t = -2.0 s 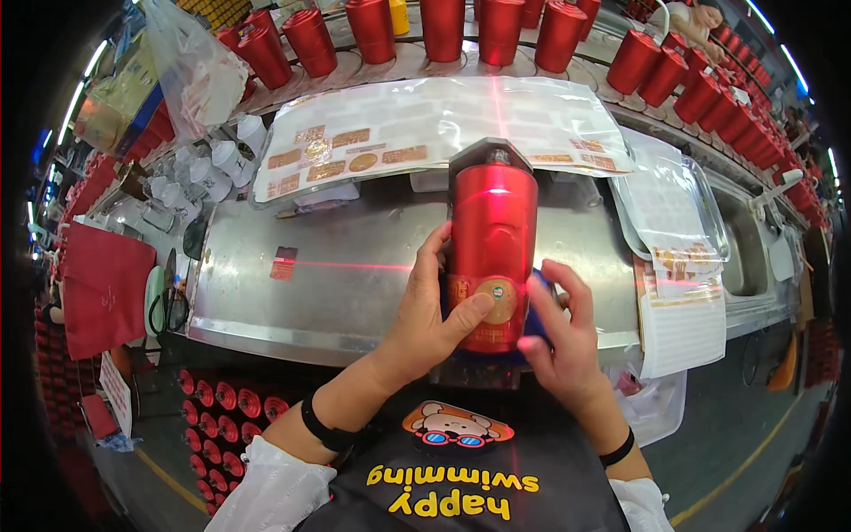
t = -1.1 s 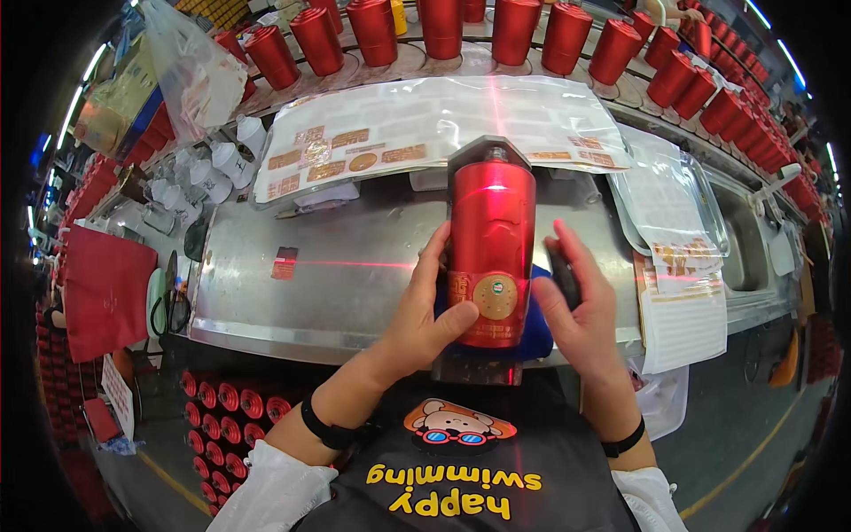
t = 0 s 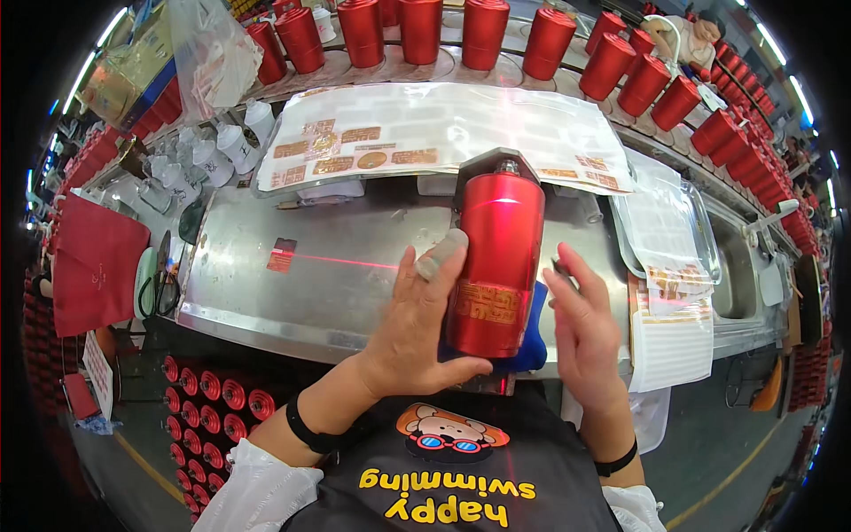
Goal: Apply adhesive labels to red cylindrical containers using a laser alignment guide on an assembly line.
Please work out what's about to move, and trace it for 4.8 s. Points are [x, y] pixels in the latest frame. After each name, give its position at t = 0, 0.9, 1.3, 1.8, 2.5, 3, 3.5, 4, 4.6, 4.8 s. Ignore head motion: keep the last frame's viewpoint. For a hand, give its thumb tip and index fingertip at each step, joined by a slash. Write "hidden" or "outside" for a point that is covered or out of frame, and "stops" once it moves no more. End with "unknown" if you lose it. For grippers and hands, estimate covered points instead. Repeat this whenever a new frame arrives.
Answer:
dark green squeegee: [565, 274] [543, 309] [544, 310] [547, 312] hidden hidden [569, 280] [529, 308] [547, 310] [549, 310]
gold label with round emblem: [489, 303] [489, 307] [490, 302] [494, 305] [485, 304] [490, 304] [494, 305] [486, 305] [488, 302] [512, 311]
left hand: [486, 356]/[460, 250] [478, 294]/[452, 232] unknown
right hand: [553, 307]/[548, 271] [525, 329]/[510, 300] [524, 328]/[508, 301] [532, 328]/[512, 303] [483, 307]/[544, 240] [481, 302]/[546, 242] [555, 289]/[582, 243] [541, 292]/[544, 266] [553, 294]/[553, 268] [557, 296]/[555, 269]

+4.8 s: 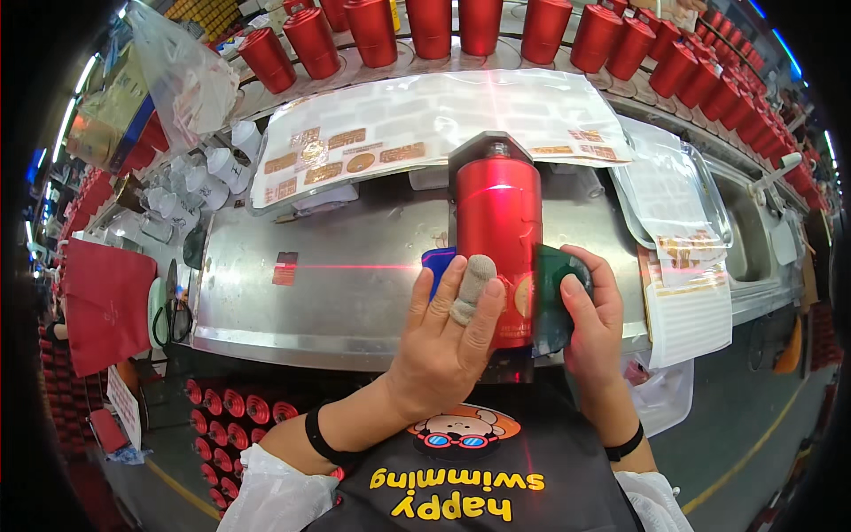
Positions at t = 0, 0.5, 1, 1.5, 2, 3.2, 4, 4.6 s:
dark green squeegee: [557, 293] [578, 289] [565, 262] [580, 256] [583, 260] [566, 260] [568, 276] [563, 276]
gold label with round emblem: [519, 298] [492, 292] [492, 292] [500, 291] [525, 291] [508, 293] stops
left hand: [487, 335]/[493, 278] [481, 339]/[458, 271] [499, 335]/[448, 253] [493, 351]/[445, 258] [511, 290]/[516, 268] [472, 276]/[469, 247] [503, 281]/[458, 212] [498, 280]/[458, 212]
right hand: [564, 277]/[560, 249] [586, 276]/[585, 245] [556, 294]/[530, 265] [575, 247]/[567, 218] [578, 275]/[563, 246] [540, 296]/[546, 293] stops

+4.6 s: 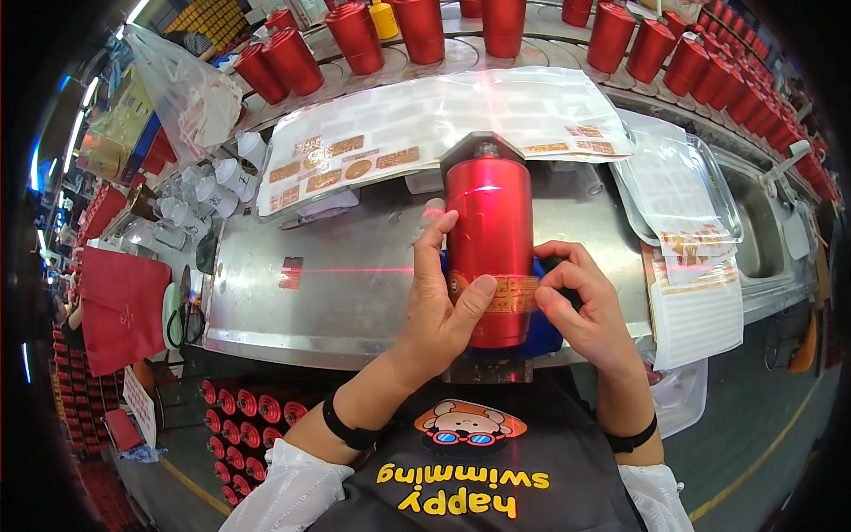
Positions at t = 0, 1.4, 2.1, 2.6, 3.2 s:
dark green squeegee: [558, 277] [546, 289] [555, 294] [553, 281] [527, 274]
gold label with round emblem: [503, 294] [515, 291] [479, 289] [486, 291] [474, 294]
left hand: [490, 281]/[451, 215] [489, 334]/[510, 299] [487, 327]/[520, 300] [467, 331]/[446, 275] [486, 336]/[447, 259]
right hand: [541, 296]/[543, 294] [552, 281]/[554, 254] [558, 284]/[562, 261] [538, 319]/[541, 287] [533, 277]/[532, 256]

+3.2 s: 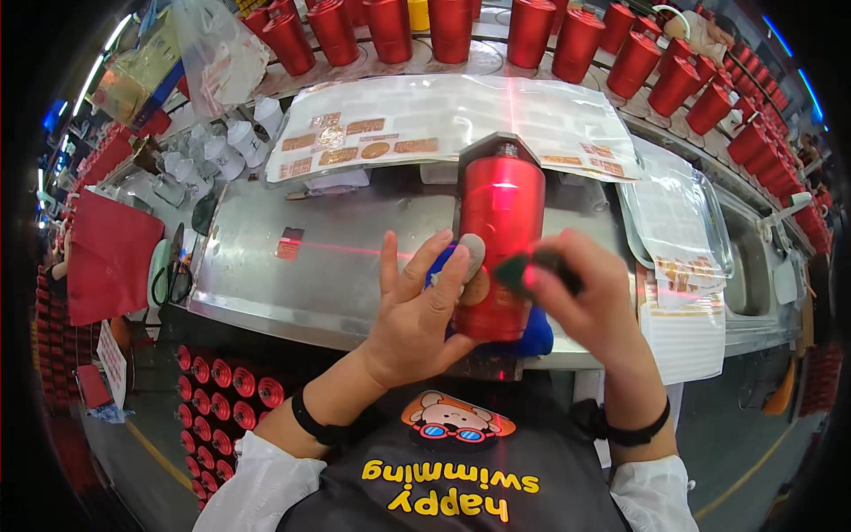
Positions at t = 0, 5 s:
dark green squeegee: [532, 273] [576, 309]
gold label with round emblem: [476, 286] [493, 293]
left hand: [480, 331]/[458, 247] [470, 367]/[437, 269]
right hand: [537, 276]/[539, 256] [568, 329]/[583, 296]

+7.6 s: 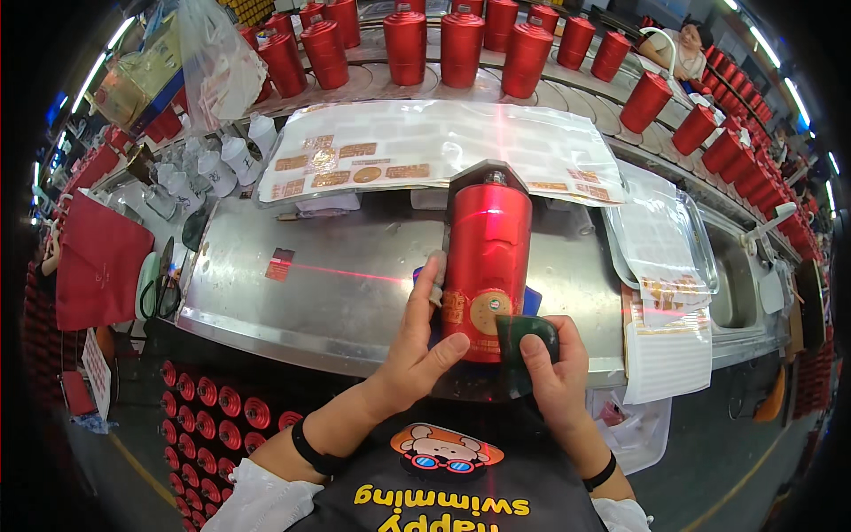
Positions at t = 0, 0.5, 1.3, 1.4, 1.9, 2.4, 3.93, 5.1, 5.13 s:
red cylindrical bottle: [487, 269] [486, 267] [486, 263] [486, 265] [482, 264] [484, 264] [476, 264] [466, 269] [466, 269]
dark green squeegee: [524, 348] [529, 318] [540, 315] [543, 317] [542, 337] [498, 363] [512, 246] hidden hidden
gold label with round emblem: [483, 310] [483, 310] [479, 303] [477, 305] [481, 304] [489, 305] [488, 303] [436, 313] [435, 313]
left hand: [465, 336]/[434, 262] [473, 337]/[439, 260] [467, 358]/[502, 350] [479, 357]/[515, 351] [436, 355]/[462, 343] [456, 351]/[432, 274] [470, 348]/[426, 261] [435, 343]/[410, 276] [436, 342]/[410, 276]
right hand: [524, 337]/[530, 330] [495, 333]/[535, 270] [530, 329]/[543, 277] [533, 328]/[547, 278] [535, 336]/[544, 314] [508, 382]/[492, 366] [510, 251]/[519, 239] [702, 287]/[695, 278] [705, 287]/[698, 279]

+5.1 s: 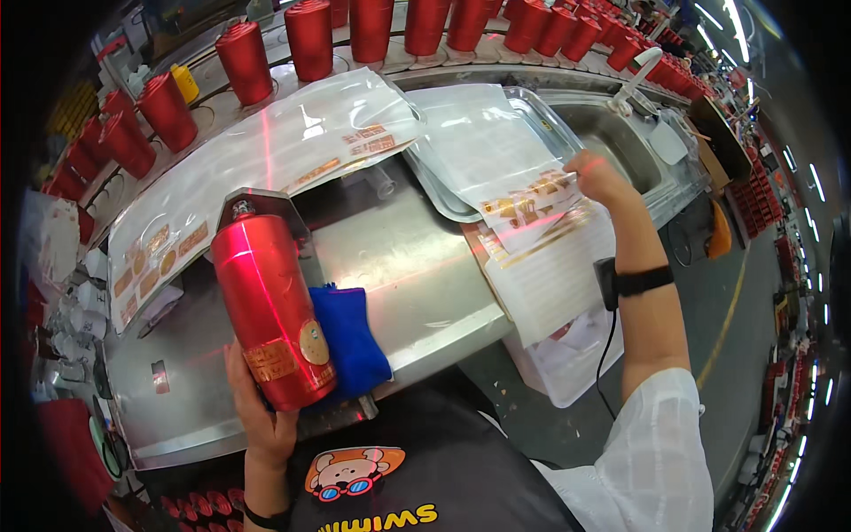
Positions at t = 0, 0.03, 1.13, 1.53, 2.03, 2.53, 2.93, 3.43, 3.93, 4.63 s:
red cylindrical bottle: [271, 309] [270, 309] [270, 309] [271, 308] [271, 308] [223, 345] stops
dark green squeegee: hidden hidden hidden hidden hidden [492, 247] [402, 218] hidden hidden hidden
gold label on clear film: [529, 203] [529, 203] [497, 211] [503, 205] [528, 206] [429, 235] [334, 232] [303, 231] [269, 241] [281, 246]
left hand: [289, 388]/[236, 341] [289, 388]/[236, 341] [294, 394]/[238, 344] [298, 392]/[240, 339] [300, 395]/[241, 336] [393, 328]/[356, 281] [326, 252]/[319, 235] [257, 237]/[272, 216] [226, 241]/[248, 225] [250, 262]/[256, 242]
right hand: [573, 171]/[560, 166] [576, 169]/[565, 164] [506, 224]/[500, 212] [503, 213]/[497, 208] [508, 209]/[519, 208] [484, 186]/[439, 196] [406, 246]/[374, 193] [348, 305]/[354, 292] [328, 316]/[339, 277] [314, 294]/[316, 277]

